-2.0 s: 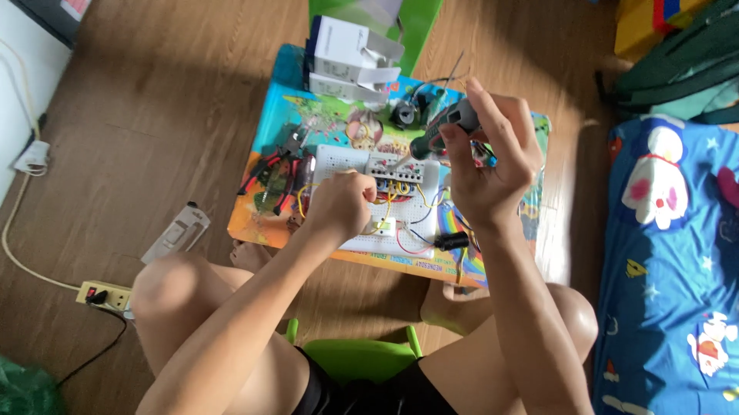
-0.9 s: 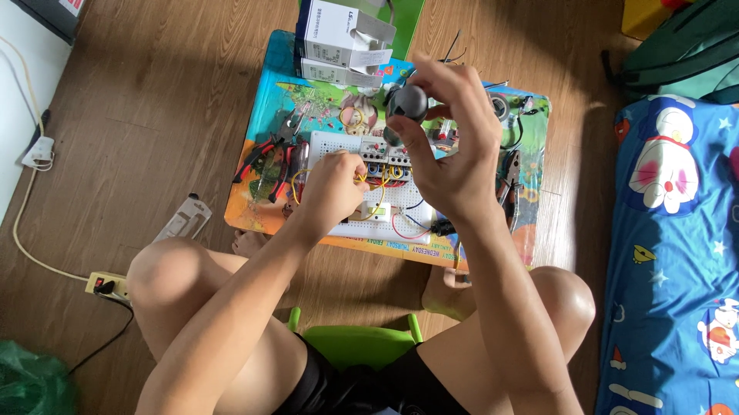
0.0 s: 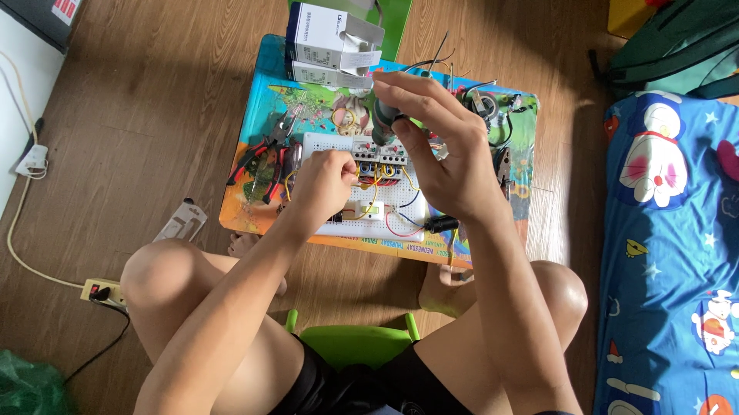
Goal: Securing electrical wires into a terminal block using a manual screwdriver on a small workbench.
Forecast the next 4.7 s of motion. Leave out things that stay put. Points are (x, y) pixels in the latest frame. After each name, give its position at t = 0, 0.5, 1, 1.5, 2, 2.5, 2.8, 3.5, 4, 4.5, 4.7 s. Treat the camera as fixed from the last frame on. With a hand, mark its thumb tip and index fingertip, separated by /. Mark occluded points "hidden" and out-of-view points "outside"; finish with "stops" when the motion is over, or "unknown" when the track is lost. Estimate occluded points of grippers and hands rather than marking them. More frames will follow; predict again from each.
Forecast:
green and gray screwdriver: (386, 119) (389, 117) (392, 120) (400, 110) (400, 121) (405, 116) (403, 123) (403, 117) (408, 116) stops
left hand: (353, 175)/(349, 182) (362, 176)/(356, 168) (374, 175)/(370, 174) (377, 179)/(362, 169) (368, 175)/(367, 174) (374, 183)/(364, 185) (376, 186)/(364, 186) (373, 180)/(368, 183) (366, 183)/(362, 189) stops
right hand: (401, 117)/(375, 91) (380, 114)/(386, 93) (410, 110)/(390, 104) (418, 97)/(401, 88) (400, 103)/(401, 87) (410, 108)/(405, 86) (399, 117)/(403, 94) (401, 110)/(403, 87) (409, 104)/(408, 80) stops

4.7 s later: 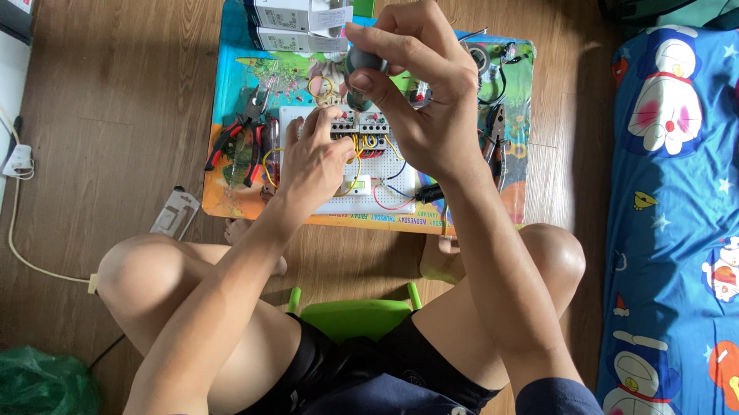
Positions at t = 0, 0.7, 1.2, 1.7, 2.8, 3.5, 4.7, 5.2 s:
left hand: (343, 152)/(341, 160) (351, 152)/(347, 115) (352, 151)/(344, 135) (340, 148)/(341, 158) (354, 147)/(345, 150) (357, 145)/(349, 115) (356, 144)/(348, 124) (356, 144)/(351, 128)
right hand: (354, 68)/(349, 35) (356, 69)/(357, 19) (343, 75)/(352, 31) (338, 75)/(353, 41) (360, 71)/(362, 32) (376, 65)/(349, 42) (380, 72)/(353, 48) (345, 57)/(358, 36)

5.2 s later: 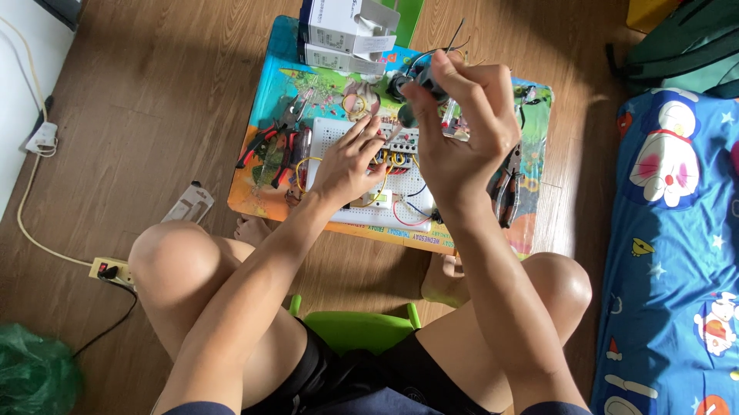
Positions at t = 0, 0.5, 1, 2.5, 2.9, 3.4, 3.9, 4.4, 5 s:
green and gray screwdriver: (418, 100) (407, 100) (395, 101) (401, 96) (407, 102) (404, 96) (410, 99) (399, 97) (414, 93)
left hand: (383, 160)/(382, 144) (383, 160)/(382, 144) (384, 159)/(381, 143) (384, 159)/(383, 143) (384, 160)/(385, 123) stops
right hand: (410, 79)/(430, 62) (406, 99)/(406, 74) (393, 100)/(393, 75) (402, 82)/(411, 58) (406, 108)/(409, 81) (396, 88)/(409, 54) (398, 115)/(409, 53) (383, 101)/(407, 56) (408, 89)/(432, 45)

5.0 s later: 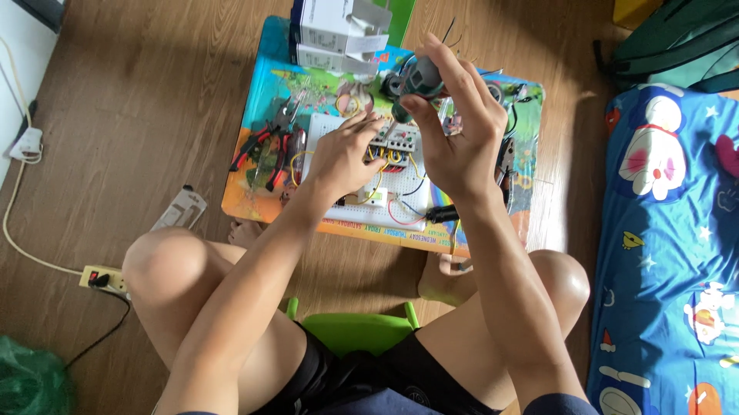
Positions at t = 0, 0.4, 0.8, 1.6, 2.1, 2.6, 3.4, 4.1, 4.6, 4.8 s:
green and gray screwdriver: (413, 93) (424, 85) (408, 89) (421, 84) (398, 84) (399, 89) (398, 87) (403, 84) (392, 84) (391, 85)
left hand: (382, 161)/(382, 119) (357, 134)/(375, 108) (337, 112)/(355, 97) (415, 81)/(453, 33) (447, 103)/(426, 44) (436, 86)/(429, 45) (436, 83)/(426, 44) (440, 82)/(429, 44) (428, 85)/(417, 42) (428, 88)/(419, 44)
right hand: (406, 89)/(431, 45) (426, 81)/(464, 29) (410, 86)/(437, 42) (408, 116)/(423, 87) (379, 155)/(382, 139) (380, 159)/(377, 147) (378, 163)/(380, 153) (380, 168)/(381, 161) (387, 163)/(385, 166) (390, 163)/(388, 166)

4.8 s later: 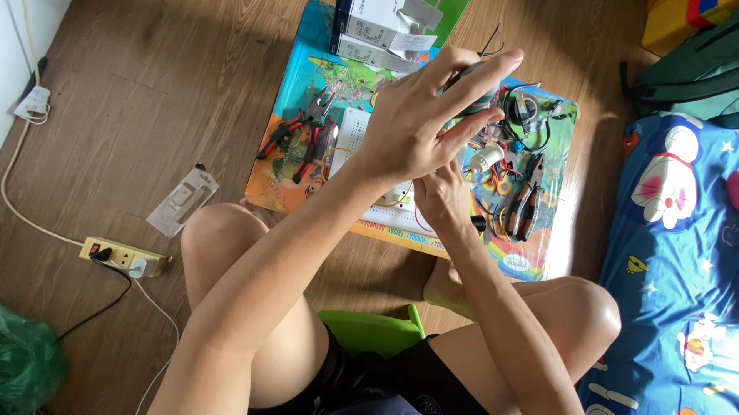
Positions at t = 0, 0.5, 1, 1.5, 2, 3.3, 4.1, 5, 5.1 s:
green and gray screwdriver: (464, 97) (472, 94) (468, 97) (475, 86) (466, 101) (479, 102) stops
left hand: (501, 104)/(509, 60) (504, 103)/(516, 61) (483, 94)/(516, 57) (476, 97)/(523, 53) (510, 107)/(508, 71) (492, 106)/(524, 75) (487, 96)/(520, 67) stops
right hand: (423, 168)/(420, 171) (422, 170)/(418, 170) (422, 170)/(418, 160) (422, 163)/(413, 150) (422, 166)/(415, 149) (418, 163)/(425, 139) (411, 168)/(413, 150) (410, 163)/(422, 123) (412, 163)/(423, 122)

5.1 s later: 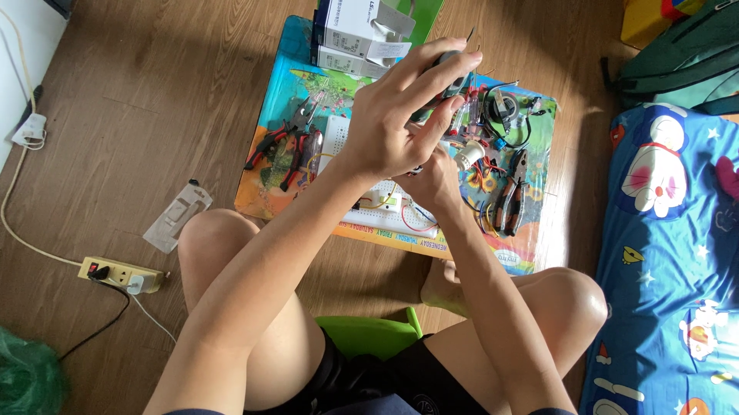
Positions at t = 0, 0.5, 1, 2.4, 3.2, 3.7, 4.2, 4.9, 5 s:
green and gray screwdriver: (436, 98) (436, 99) (439, 98) (426, 88) (435, 89) (431, 82) (416, 86) (424, 82) (423, 88)
left hand: (451, 96)/(473, 62) (454, 97)/(474, 64) (470, 102)/(476, 69) (442, 73)/(458, 41) (450, 73)/(469, 49) (461, 70)/(462, 44) (458, 81)/(452, 42) (453, 87)/(458, 51) (471, 98)/(455, 53)
right hand: (394, 166)/(403, 125) (396, 163)/(401, 131) (400, 161)/(404, 130) (386, 160)/(398, 148) stops

